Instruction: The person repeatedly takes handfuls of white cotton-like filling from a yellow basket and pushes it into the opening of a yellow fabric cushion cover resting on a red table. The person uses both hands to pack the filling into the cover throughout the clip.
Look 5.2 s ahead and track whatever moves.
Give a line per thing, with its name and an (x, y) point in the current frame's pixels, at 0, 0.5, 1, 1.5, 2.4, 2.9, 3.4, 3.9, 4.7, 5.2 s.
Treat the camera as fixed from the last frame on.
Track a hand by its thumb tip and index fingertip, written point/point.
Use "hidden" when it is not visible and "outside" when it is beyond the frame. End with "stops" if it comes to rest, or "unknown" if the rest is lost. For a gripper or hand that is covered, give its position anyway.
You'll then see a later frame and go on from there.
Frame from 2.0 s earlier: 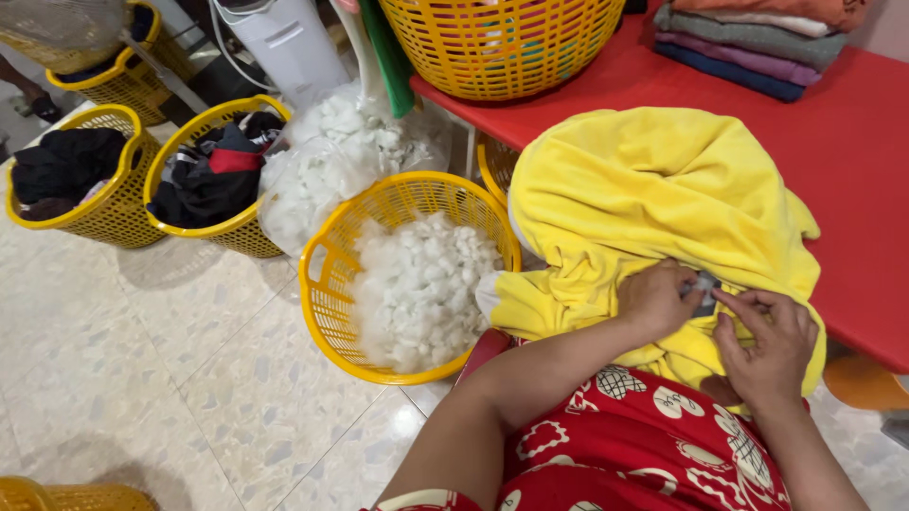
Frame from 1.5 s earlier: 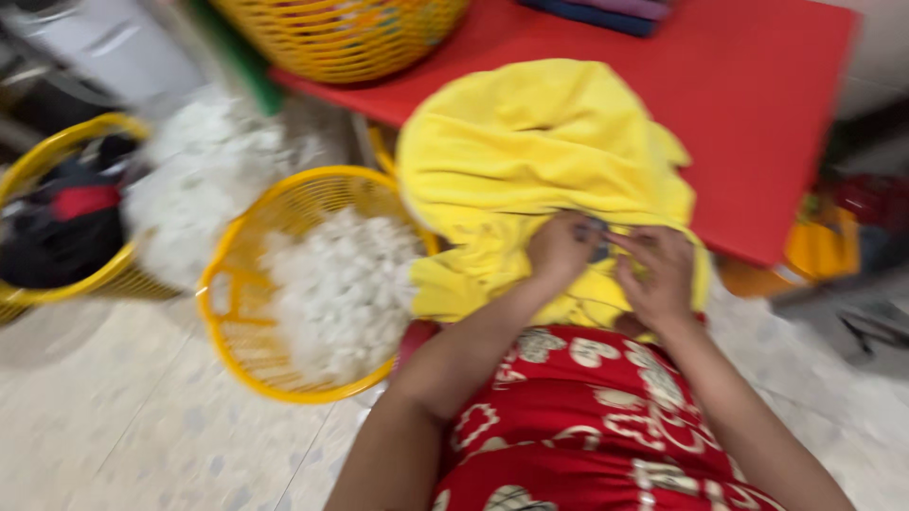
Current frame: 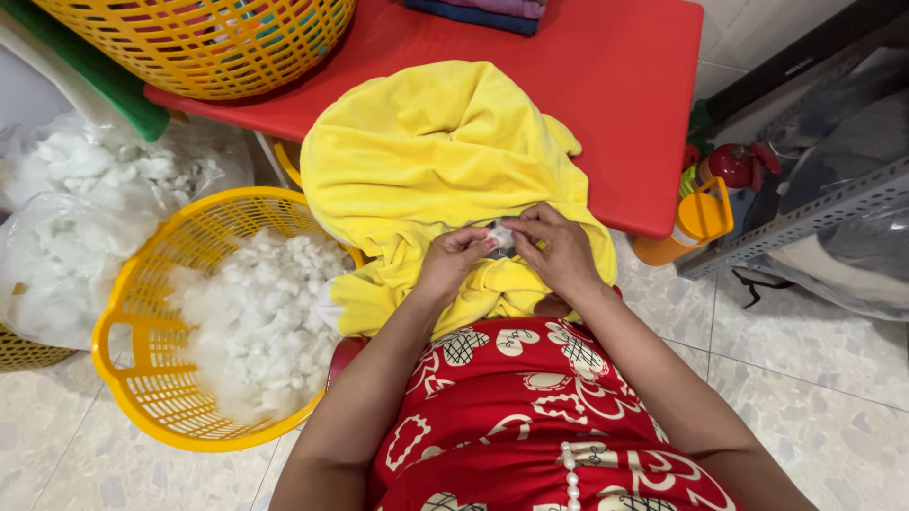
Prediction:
tuft of white filling: (498, 237) (501, 234) (485, 229) (482, 224) (481, 241) (471, 234) (482, 239) (476, 238) stops
left hand: (490, 244)/(493, 233) (488, 241)/(490, 233) (464, 233)/(468, 223) (460, 229)/(457, 215) (471, 237)/(486, 230) (462, 236)/(468, 219) (475, 244)/(482, 230) (473, 241)/(478, 229) (472, 238)/(478, 225) (482, 250)/(487, 224)
right hand: (515, 240)/(505, 225) (499, 255)/(504, 227) (503, 254)/(505, 224) (507, 241)/(504, 215) (494, 257)/(486, 237) (520, 249)/(521, 221) (506, 260)/(499, 251) (525, 240)/(516, 225) (512, 243)/(506, 236) (494, 255)/(477, 238)

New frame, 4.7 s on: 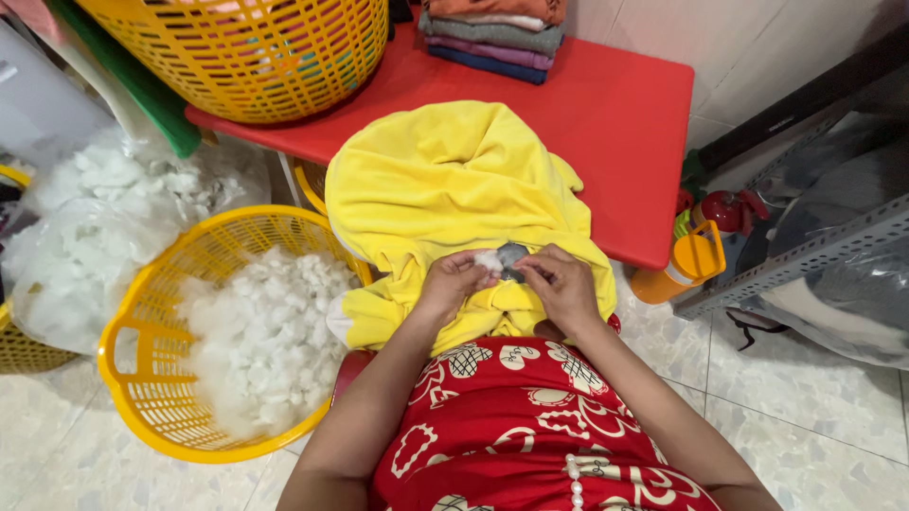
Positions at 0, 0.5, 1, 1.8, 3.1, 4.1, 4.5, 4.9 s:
tuft of white filling: (489, 261) (493, 260) (492, 267) (488, 262) (495, 263) (498, 270) (486, 268) (471, 271)
right hand: (524, 272)/(518, 264) (506, 282)/(492, 264) (523, 275)/(521, 250) (523, 267)/(527, 258) (500, 274)/(501, 265) (525, 276)/(527, 266) (501, 272)/(499, 262) (499, 288)/(485, 261)

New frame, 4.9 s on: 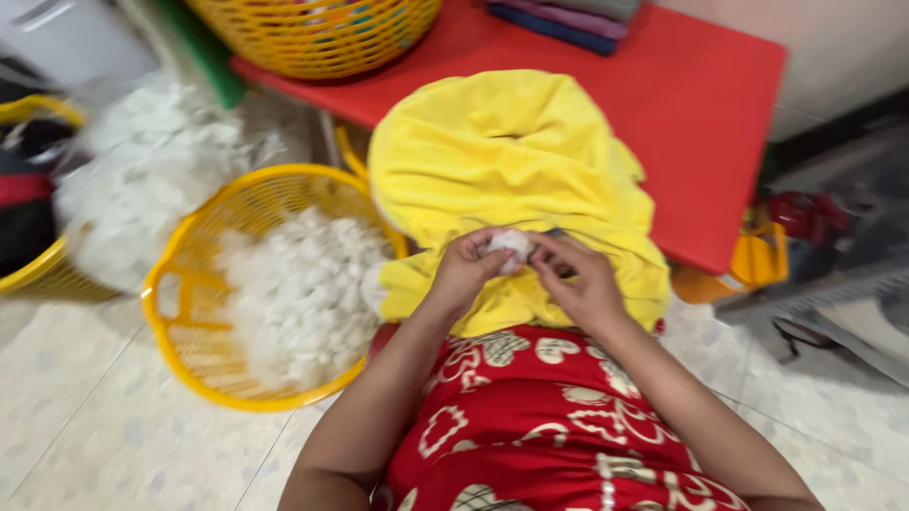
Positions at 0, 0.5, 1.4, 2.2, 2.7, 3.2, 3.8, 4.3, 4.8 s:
yellow plush fabric cover: (511, 196) (515, 212) (527, 208) (522, 198) (516, 194) (514, 191) (508, 190) stops
tuft of white filling: (508, 248) (299, 257) hidden hidden hidden hidden hidden hidden hidden
tuft of white filling: hidden hidden hidden hidden (553, 250) (564, 229) (545, 245) (529, 250) (517, 256)
left hand: (509, 253)/(515, 233) (318, 256)/(283, 246) (585, 267)/(590, 254) (580, 239)/(574, 226) (551, 260)/(552, 257) (570, 243)/(566, 230) (550, 252)/(549, 243) (524, 257)/(525, 260) (538, 270)/(521, 252)
right hand: (538, 269)/(526, 239) (520, 286)/(511, 266) (591, 255)/(591, 240) (595, 252)/(594, 240) (589, 255)/(588, 242) (593, 253)/(591, 237) (585, 259)/(582, 245) (583, 261)/(580, 243) (530, 276)/(535, 247)

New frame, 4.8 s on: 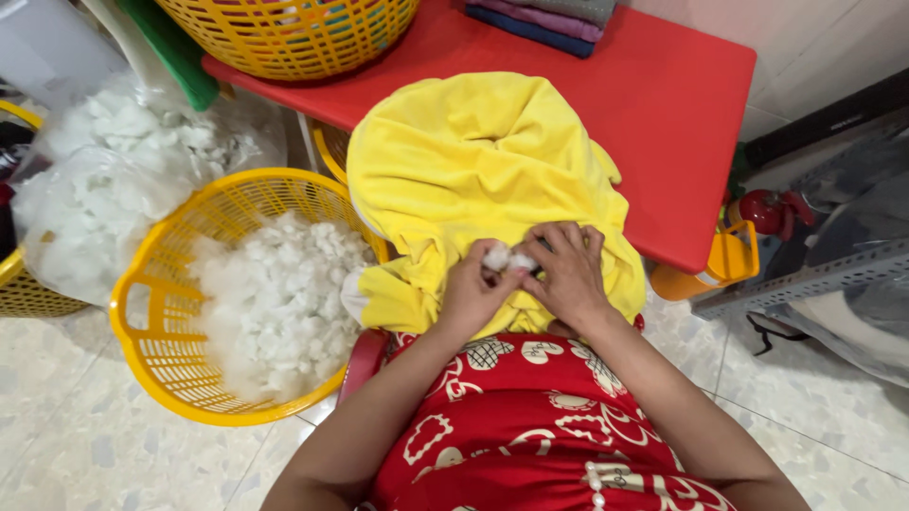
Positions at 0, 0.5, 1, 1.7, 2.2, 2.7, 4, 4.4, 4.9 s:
yellow plush fabric cover: (490, 199) (510, 209) (511, 210) (506, 210) (502, 204) (500, 199) (506, 206) stops
tuft of white filling: (501, 258) (515, 259) (504, 262) (508, 254) (514, 260) (516, 263) (305, 208) hidden hidden
left hand: (523, 272)/(506, 254) (532, 266)/(519, 249) (519, 270)/(513, 262) (523, 265)/(517, 251) (526, 261)/(523, 255) (535, 277)/(522, 256) (310, 213)/(312, 209) (312, 337)/(273, 322) (351, 355)/(336, 334)
right hand: (515, 278)/(519, 250) (532, 276)/(529, 249) (530, 272)/(532, 255) (535, 277)/(535, 249) (550, 275)/(548, 251) (545, 276)/(544, 245) (547, 281)/(545, 264) stops

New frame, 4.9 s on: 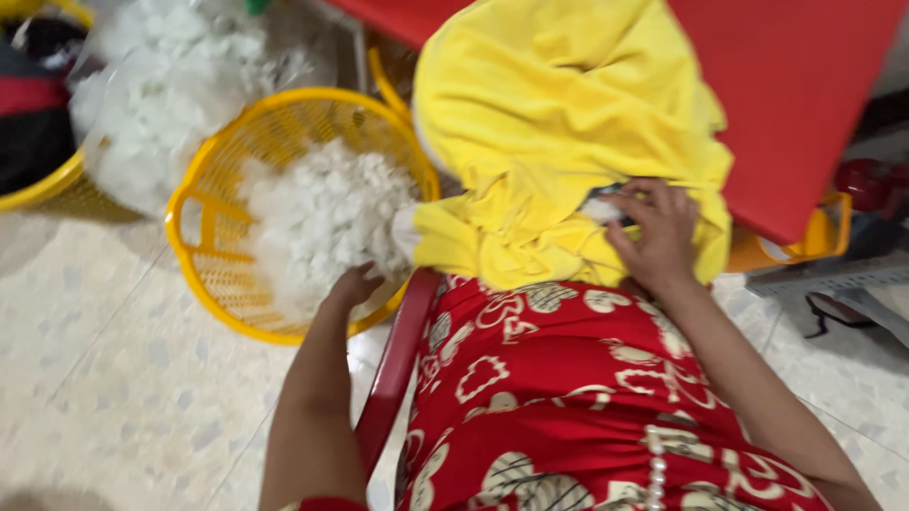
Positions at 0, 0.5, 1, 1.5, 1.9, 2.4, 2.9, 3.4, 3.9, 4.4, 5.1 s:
tuft of white filling: (602, 210) (602, 210) (603, 200) (589, 197) (625, 195) (577, 202) hidden hidden hidden hidden hidden
tuft of white filling: hidden hidden hidden hidden hidden hidden hidden hidden hidden (605, 199) (606, 178)
left hand: (385, 284)/(370, 262) (474, 174)/(471, 168) (598, 209)/(596, 199) (558, 184)/(560, 184) (575, 201)/(586, 186) (578, 202)/(581, 192) (356, 171)/(335, 171) (609, 217)/(615, 200) (623, 182)/(613, 167) (596, 216)/(593, 208) (616, 180)/(608, 167)
right hand: (609, 229)/(606, 204) (602, 225)/(619, 176) (605, 220)/(607, 189) (607, 226)/(616, 223) (657, 194)/(657, 192) (616, 220)/(618, 193) (619, 216)/(616, 196) (633, 214)/(647, 178) (628, 216)/(642, 175) stops

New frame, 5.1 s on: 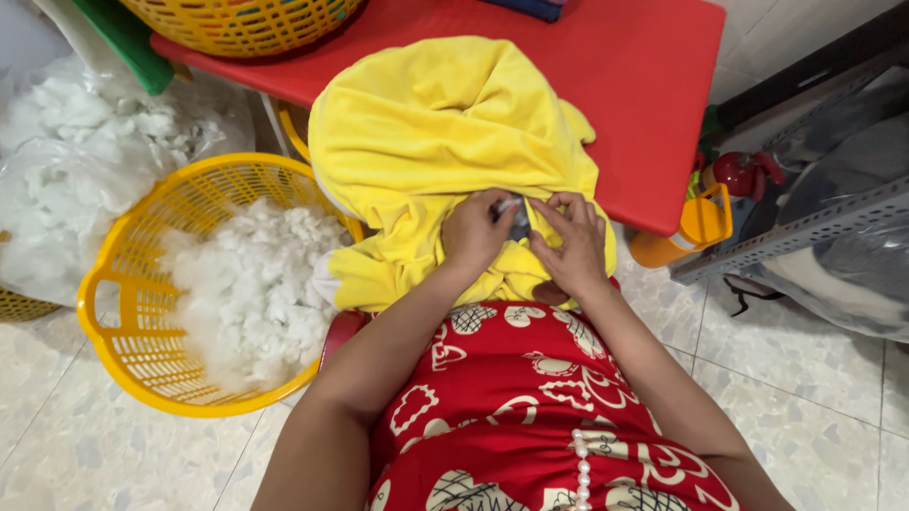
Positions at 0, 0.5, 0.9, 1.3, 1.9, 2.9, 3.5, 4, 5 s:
tuft of white filling: (508, 207) (490, 241) hidden hidden hidden hidden hidden hidden hidden
left hand: (517, 208)/(508, 198) (477, 248)/(481, 246) (271, 222)/(264, 213) (388, 196)/(384, 177) (514, 205)/(508, 192) (505, 220)/(497, 210) (503, 214)/(500, 200) (510, 233)/(497, 221) (522, 215)/(506, 204)

